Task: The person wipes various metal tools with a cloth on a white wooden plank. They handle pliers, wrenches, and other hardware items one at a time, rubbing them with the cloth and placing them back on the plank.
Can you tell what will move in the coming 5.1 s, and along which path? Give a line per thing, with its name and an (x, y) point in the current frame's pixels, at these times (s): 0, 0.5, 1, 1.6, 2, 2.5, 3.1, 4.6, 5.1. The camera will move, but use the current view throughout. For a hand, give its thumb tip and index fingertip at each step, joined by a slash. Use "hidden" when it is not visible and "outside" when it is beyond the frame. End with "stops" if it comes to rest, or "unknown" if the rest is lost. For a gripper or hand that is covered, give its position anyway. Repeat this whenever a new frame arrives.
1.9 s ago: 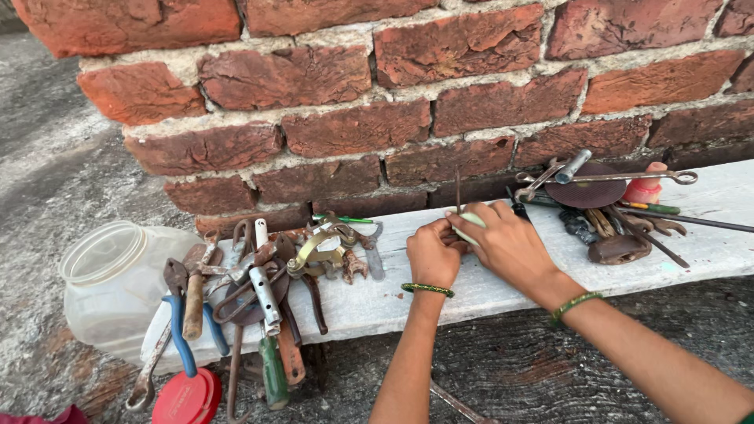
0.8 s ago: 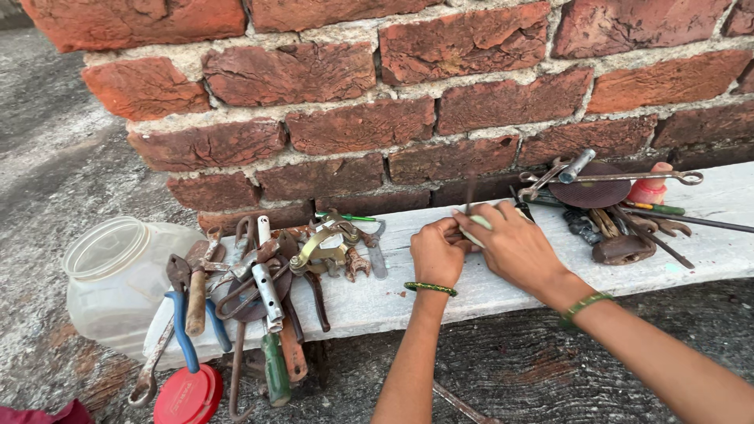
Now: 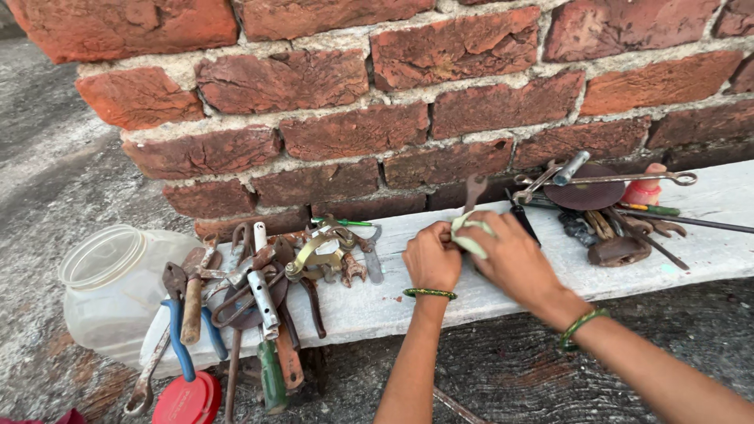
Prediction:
pale green cloth: (469, 239) (465, 238) (466, 228) (466, 234) (463, 229) (468, 216) (462, 236) (476, 220) (482, 221)
right hand: (472, 254)/(461, 229) (476, 246)/(463, 225) (473, 239)/(458, 224) (477, 245)/(463, 224) (477, 239)/(463, 225) (480, 233)/(469, 207) (473, 246)/(463, 230) (480, 217)/(477, 206) (480, 210)/(486, 197)

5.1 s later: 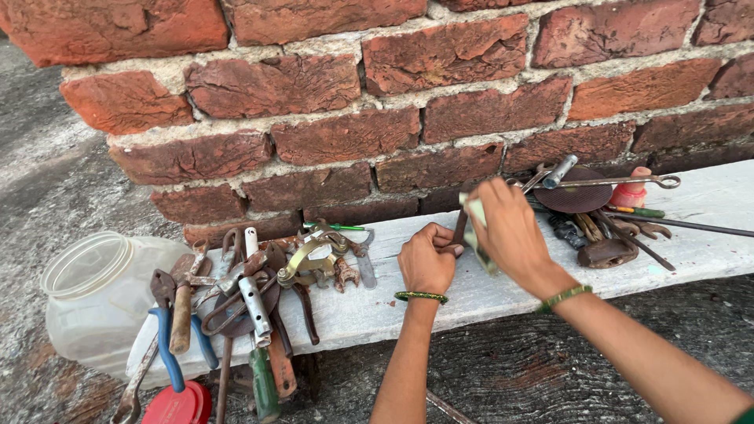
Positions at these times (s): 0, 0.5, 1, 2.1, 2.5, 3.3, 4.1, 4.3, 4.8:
pale green cloth: (475, 224) (479, 221) (475, 207) (468, 223) (469, 228) (466, 236) (468, 225) (470, 240) (471, 241)
right hand: (473, 213)/(478, 200) (477, 210)/(478, 197) (470, 199)/(471, 187) (463, 221)/(467, 216) (460, 213)/(461, 209) (459, 237)/(456, 229) (460, 221)/(466, 218) (460, 238)/(460, 231) (462, 240)/(466, 233)

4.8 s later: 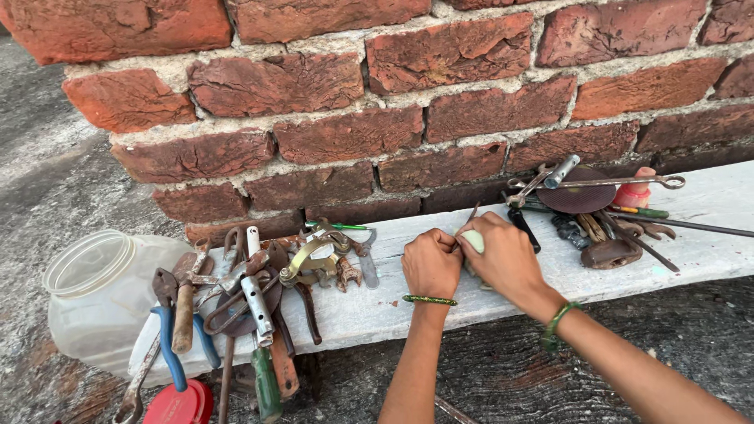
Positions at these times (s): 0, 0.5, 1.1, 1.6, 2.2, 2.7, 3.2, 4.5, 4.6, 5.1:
pale green cloth: (472, 243) (470, 243) (469, 239) (466, 235) (478, 229) (480, 233) (471, 245) (487, 200) (481, 209) (463, 224)
rusty open-ended wrench: (467, 224) (467, 224) (453, 240) (463, 213) (457, 219) (461, 223) (454, 236) (458, 212) (455, 216) (440, 201)
left hand: (457, 244)/(454, 247) (457, 245)/(454, 248) (446, 240)/(449, 240) (440, 228)/(440, 230) (441, 230)/(440, 230) (447, 236)/(445, 232) (450, 242)/(450, 235) (460, 177)/(467, 167) (454, 178)/(461, 170) (439, 187)/(442, 179)
right hand: (463, 241)/(467, 234) (464, 241)/(464, 235) (462, 234)/(460, 231) (459, 231)/(461, 223) (477, 206)/(479, 198) (477, 207)/(481, 202) (476, 223)/(476, 216) (479, 197)/(479, 173) (470, 197)/(473, 180) (452, 211)/(454, 203)

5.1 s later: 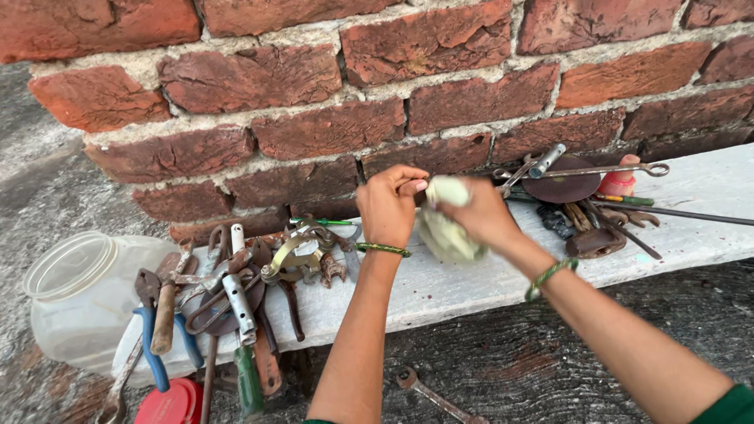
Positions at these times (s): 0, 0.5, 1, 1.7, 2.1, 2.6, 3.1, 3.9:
pale green cloth: (448, 218) (446, 230) (448, 239) (443, 248) (449, 214) (455, 212) (443, 246) (444, 240)
left hand: (420, 181)/(423, 173) (414, 179)/(421, 174) (420, 181)/(424, 176) (436, 167)/(436, 170) (435, 170)/(438, 165) (435, 174)/(439, 163) (426, 171)/(431, 166) (432, 174)/(435, 168)
right hand: (435, 205)/(438, 197) (435, 222)/(437, 208) (440, 233)/(443, 220) (440, 235)/(445, 218) (433, 199)/(438, 189) (442, 190)/(436, 181) (429, 225)/(438, 216) (438, 211)/(440, 193)

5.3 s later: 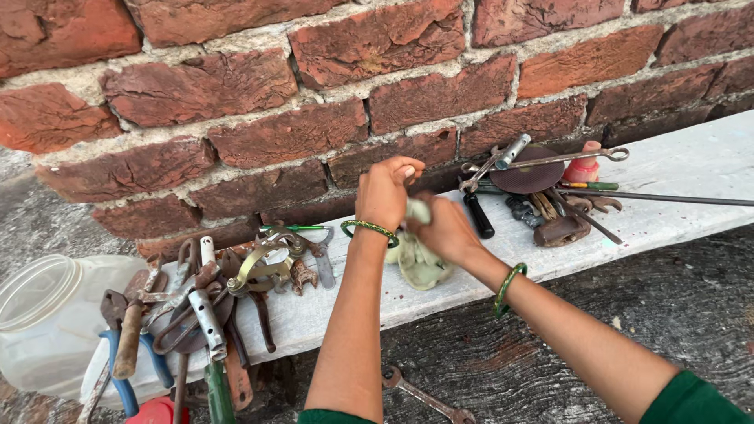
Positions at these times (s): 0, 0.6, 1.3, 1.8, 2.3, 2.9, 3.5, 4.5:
pale green cloth: (418, 247) (421, 228) (416, 233) (420, 227) (423, 217) (417, 232) (415, 228) (551, 173)
rusty open-ended wrench: hidden hidden hidden hidden hidden (407, 195) (403, 203) (534, 169)
left hand: (409, 166)/(420, 166) (402, 170)/(414, 166) (401, 168)/(413, 165) (405, 170)/(418, 167) (404, 171)/(416, 166) (401, 174)/(414, 163) (398, 203)/(405, 188) (520, 183)/(527, 171)
right hand: (410, 228)/(414, 208) (415, 198)/(420, 177) (407, 209)/(412, 188) (414, 198)/(419, 181) (418, 195)/(422, 178) (408, 246)/(409, 216) (428, 241)/(406, 207) (557, 190)/(541, 163)

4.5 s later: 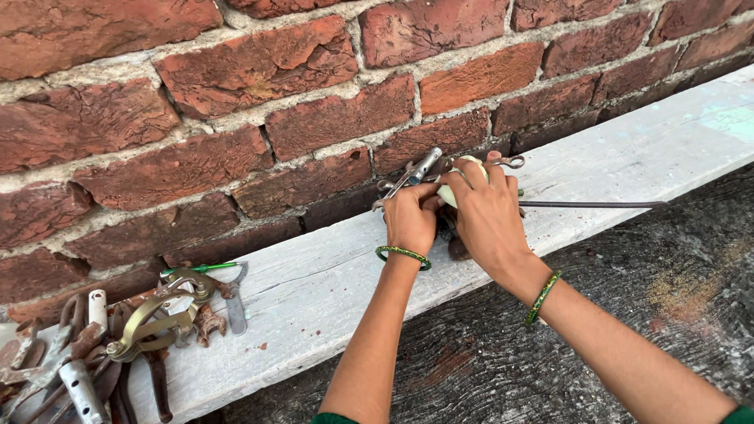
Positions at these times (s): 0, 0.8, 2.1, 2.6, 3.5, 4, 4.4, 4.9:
pale green cloth: (457, 186) (460, 178) (250, 254) (263, 258) (296, 265) (331, 244) (334, 233) (349, 234)
rusty open-ended wrench: (443, 183) (435, 208) (441, 211) stops
small green screwdriver: (204, 269) (204, 269) (204, 269) (221, 258) (252, 240) (308, 217) (312, 231) (317, 247)
left hand: (434, 196)/(439, 184) (442, 216)/(420, 171) (251, 262)/(233, 229) (259, 272)/(258, 260) (278, 239)/(276, 229) (308, 230)/(303, 206) (306, 216)/(309, 212) (325, 212)/(327, 207)
right hand: (465, 201)/(446, 177) (461, 209)/(432, 163) (268, 262)/(231, 243) (276, 265)/(245, 246) (300, 281)/(291, 245) (321, 265)/(319, 221) (324, 241)/(325, 210) (329, 235)/(336, 207)

